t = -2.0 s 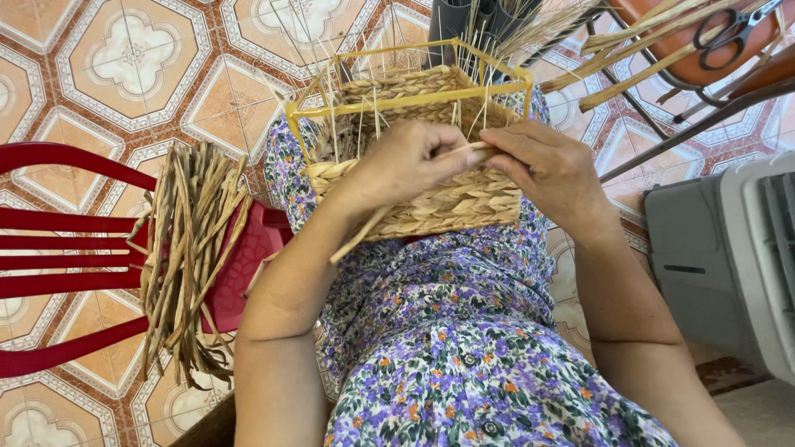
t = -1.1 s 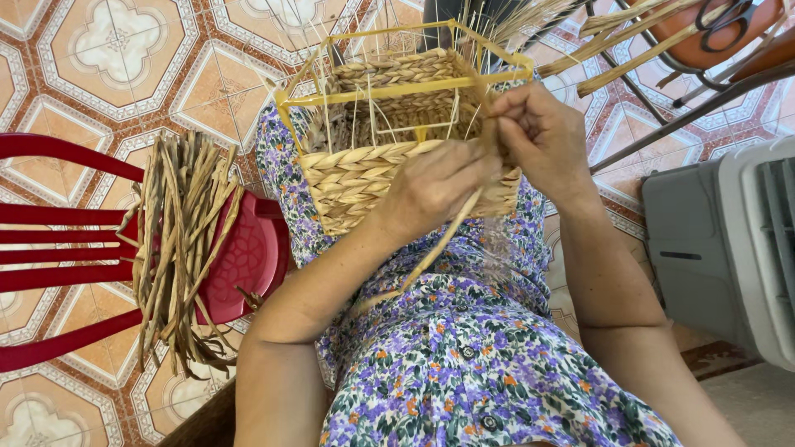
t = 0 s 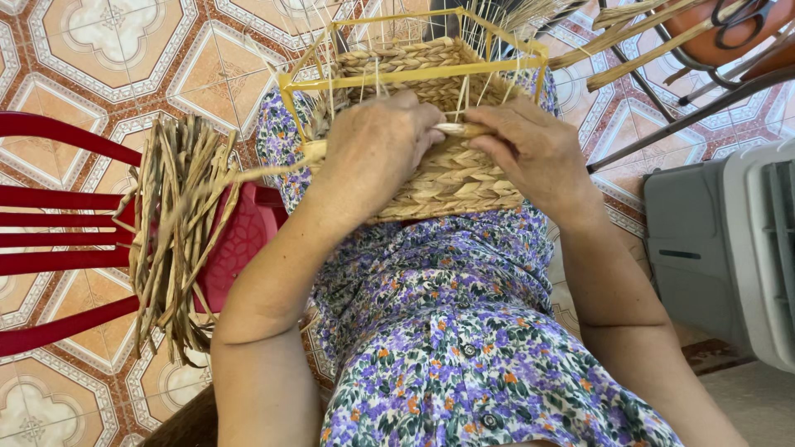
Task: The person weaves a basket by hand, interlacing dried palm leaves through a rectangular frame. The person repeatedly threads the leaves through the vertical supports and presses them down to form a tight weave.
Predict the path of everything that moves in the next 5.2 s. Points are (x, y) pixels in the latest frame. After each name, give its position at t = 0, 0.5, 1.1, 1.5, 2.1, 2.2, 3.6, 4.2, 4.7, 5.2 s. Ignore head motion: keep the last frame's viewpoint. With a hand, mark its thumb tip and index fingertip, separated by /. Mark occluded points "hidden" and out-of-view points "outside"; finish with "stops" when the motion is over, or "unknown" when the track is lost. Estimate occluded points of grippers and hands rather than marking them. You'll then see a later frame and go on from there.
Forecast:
long dried leaf strand: (267, 171) (248, 116) (223, 62) (401, 48) (294, 213) (305, 183) (318, 202) (441, 147) (264, 177) (277, 171)
short dried leaf strand: hidden hidden hidden hidden (429, 214) (422, 228) (459, 76) hidden hidden hidden
left hand: (441, 137)/(430, 131) (454, 147)/(457, 125) (493, 111)/(486, 122) (490, 154)/(480, 151) (405, 140)/(389, 132) (467, 185)/(428, 140) (452, 125)/(453, 121) (430, 174)/(427, 116) (405, 139)/(398, 132) (408, 109)/(402, 103)
right hand: (472, 141)/(476, 113) (490, 113)/(496, 105) (497, 115)/(498, 110) (493, 106)/(490, 97) (474, 112)/(490, 109) (474, 111)/(486, 104) (477, 106)/(483, 97) (469, 110)/(477, 106) (439, 137)/(437, 117) (451, 120)/(452, 114)

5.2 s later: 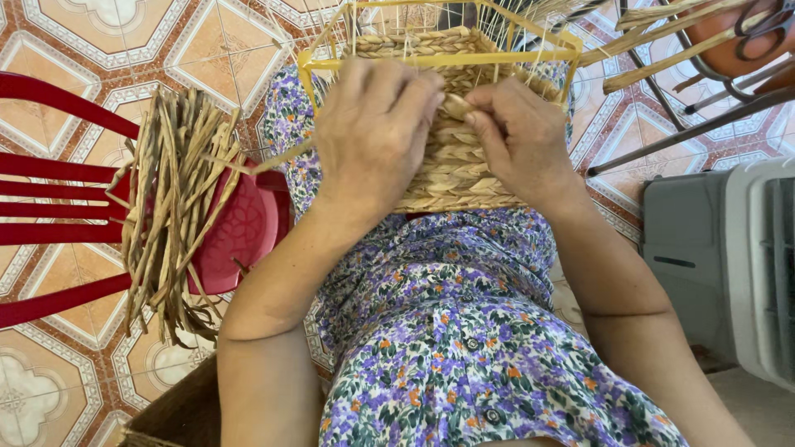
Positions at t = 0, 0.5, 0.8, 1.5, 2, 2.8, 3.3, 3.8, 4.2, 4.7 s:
long dried leaf strand: (292, 153) (341, 23) (325, 66) (384, 198) (388, 187) (446, 165) (445, 138) (443, 144) (443, 155) (329, 218)
left hand: (434, 97)/(428, 89) (450, 126)/(442, 112) (467, 161)/(457, 149) (458, 128)/(459, 114) (467, 136)/(461, 113) (461, 136)/(460, 115) (414, 148)/(428, 123) (415, 150)/(429, 129) (441, 145)/(438, 111) (234, 255)/(251, 242)
right hand: (472, 112)/(474, 105) (478, 103)/(488, 89) (471, 111)/(478, 105) outside (471, 118)/(466, 125) (468, 113)/(457, 120) (461, 77)/(447, 81) (466, 70)/(450, 66) (458, 110)/(443, 107) unknown

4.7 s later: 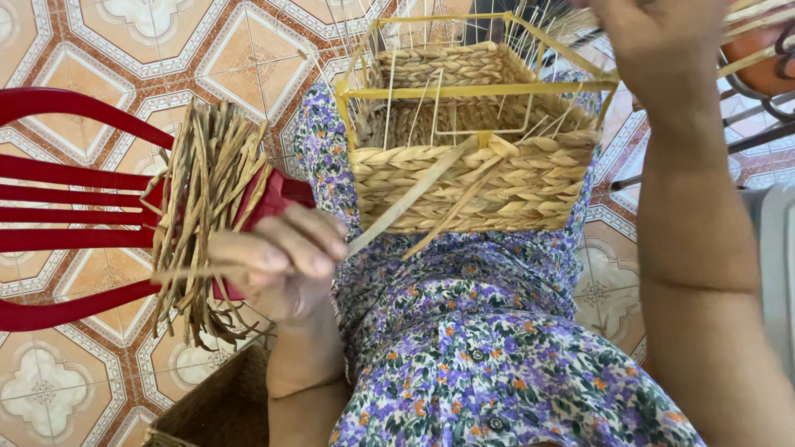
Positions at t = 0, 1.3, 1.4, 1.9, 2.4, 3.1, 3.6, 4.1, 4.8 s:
long dried leaf strand: (366, 236) (330, 157) (328, 156) (296, 183) (326, 255) (319, 194) (304, 84) (492, 255) (312, 166)
short dried leaf strand: (453, 211) hidden hidden (449, 117) (442, 136) hidden hidden hidden (432, 180)
left hand: (279, 269)/(295, 257) (493, 178)/(476, 143) (482, 163)/(474, 140) (457, 158)/(431, 158) (473, 167)/(478, 156) (427, 182)/(445, 141) (439, 146)/(425, 141) (451, 158)/(441, 154) (391, 155)/(377, 143)

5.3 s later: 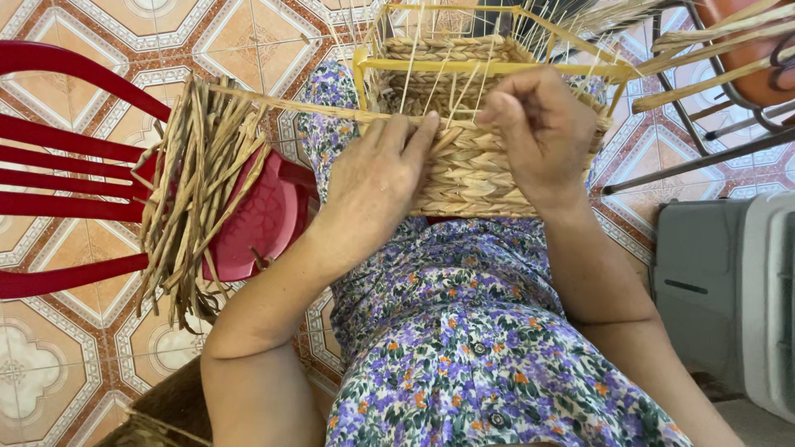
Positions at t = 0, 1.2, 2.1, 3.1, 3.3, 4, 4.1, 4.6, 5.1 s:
long dried leaf strand: (317, 109) (392, 155) (340, 187) (340, 187) (340, 187) (340, 187) (329, 192) (277, 213) hidden
thick dried leaf strand: hidden hidden (251, 186) (326, 156) (270, 148) (277, 170) (272, 206) (411, 121) (274, 198)
left hand: (419, 156)/(423, 114) (386, 137)/(374, 134) (251, 197)/(232, 197) (316, 161)/(318, 130) (386, 173)/(384, 111) (418, 149)/(417, 112) (415, 144)/(417, 113) (408, 121)/(405, 108) (418, 132)/(415, 113)
right hand: (477, 102)/(484, 93) (418, 127)/(417, 116) (505, 141)/(498, 128) (475, 153)/(468, 103) (449, 144)/(453, 131) (442, 142)/(445, 129) (444, 138)/(445, 122) (437, 118)/(440, 93) (442, 150)/(449, 146)

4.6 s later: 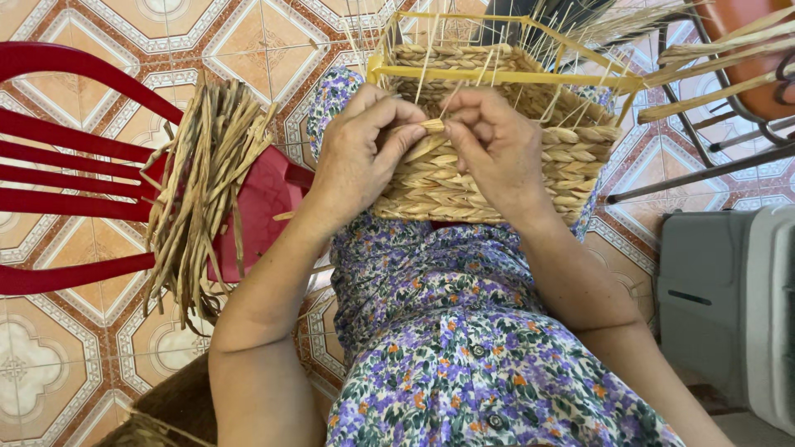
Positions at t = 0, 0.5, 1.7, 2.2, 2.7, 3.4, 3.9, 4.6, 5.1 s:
long dried leaf strand: (288, 215) hidden (367, 98) (398, 50) (299, 122) (356, 130) (392, 135) (331, 196) (323, 195)
thick dried leaf strand: (425, 128) (286, 200) (342, 168) (390, 150) (344, 211) (237, 153) (307, 23) (349, 41) (484, 2)
left hand: (422, 129)/(419, 116) (431, 140)/(429, 121) (356, 112)/(345, 97) (398, 113)/(402, 113) (372, 129)/(355, 98) (370, 126)/(353, 115) (378, 142)/(372, 133) (375, 87)/(385, 81) (333, 101)/(340, 89)
right hand: (450, 126)/(454, 102) (454, 158)/(461, 154) (408, 119)/(413, 108) (427, 107)/(425, 100) (410, 107)/(414, 97) (383, 127)/(383, 112) (400, 107)/(401, 93) (395, 139)/(391, 110) (395, 130)/(388, 106)

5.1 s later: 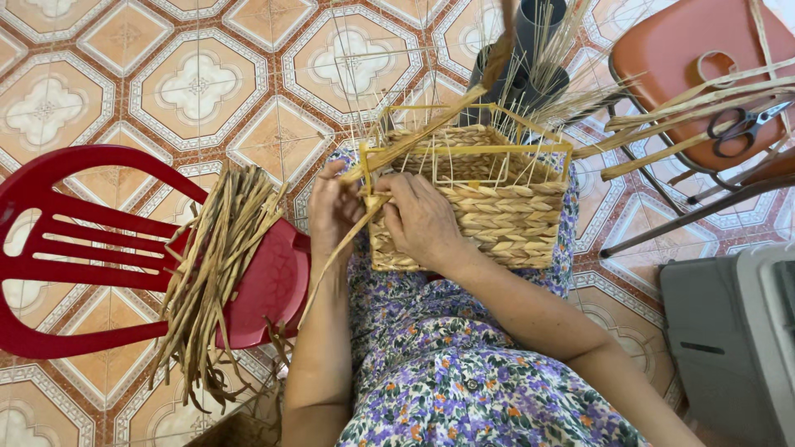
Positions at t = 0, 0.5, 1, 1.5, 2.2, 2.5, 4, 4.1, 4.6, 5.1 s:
woven basket with yellow frame: (467, 186) (466, 189) (470, 190) (466, 193) (462, 198) (466, 198) (441, 197) (438, 192) (426, 199) (424, 203)
long dried leaf strand: (330, 261) (329, 264) (330, 265) (332, 275) hidden hidden (551, 206) (547, 203) (537, 206) (532, 214)
thick dried leaf strand: (453, 109) (418, 123) (310, 190) (256, 228) (251, 243) (264, 239) (435, 260) stops
left hand: (339, 186)/(344, 176) (323, 197)/(334, 192) (278, 211)/(296, 210) (167, 247)/(222, 238) (366, 218)/(365, 206) (365, 213)/(361, 210) (350, 212)/(321, 194) (370, 206)/(347, 184) (531, 190)/(532, 179) (518, 198)/(514, 177)
right hand: (390, 206)/(383, 187) (389, 207)/(383, 191) (391, 209)/(387, 194) (392, 204)/(387, 191) (392, 205)/(384, 201) (379, 208)/(378, 199) (562, 180)/(553, 169) (555, 177)/(549, 166) (553, 182)/(553, 173) (537, 193)/(532, 185)

